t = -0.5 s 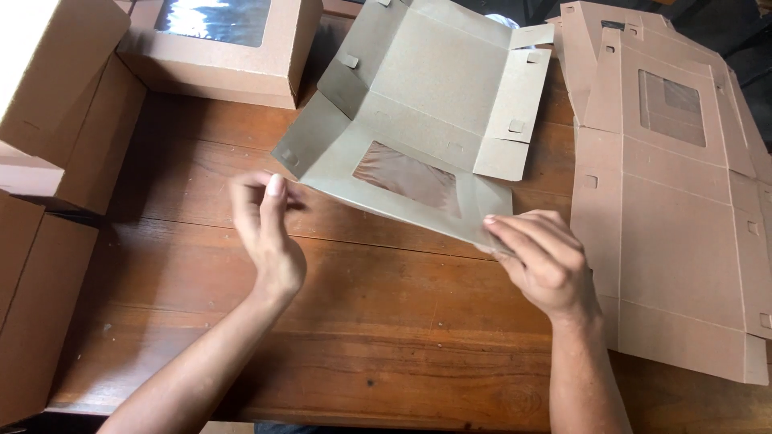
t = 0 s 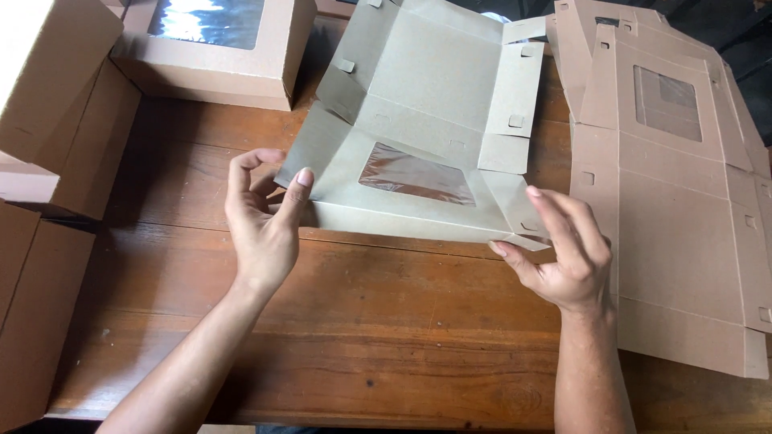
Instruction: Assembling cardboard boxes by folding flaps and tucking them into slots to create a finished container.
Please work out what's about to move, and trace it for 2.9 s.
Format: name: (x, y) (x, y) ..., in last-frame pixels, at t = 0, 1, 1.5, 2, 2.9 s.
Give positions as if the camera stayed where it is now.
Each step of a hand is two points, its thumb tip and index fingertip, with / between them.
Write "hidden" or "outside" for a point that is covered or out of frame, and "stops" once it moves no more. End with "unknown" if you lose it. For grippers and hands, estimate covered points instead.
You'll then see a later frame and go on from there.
cardboard box blank with clear window: (420, 130) (428, 133) (434, 165) (408, 158) (403, 175)
left hand: (302, 175)/(279, 155) (297, 197)/(304, 139) (323, 222)/(327, 190) (296, 166)/(276, 165) (328, 213)/(285, 145)
right hand: (494, 242)/(531, 194) (546, 236)/(537, 241) (580, 305)/(580, 265) (486, 242)/(507, 230) (472, 236)/(507, 179)

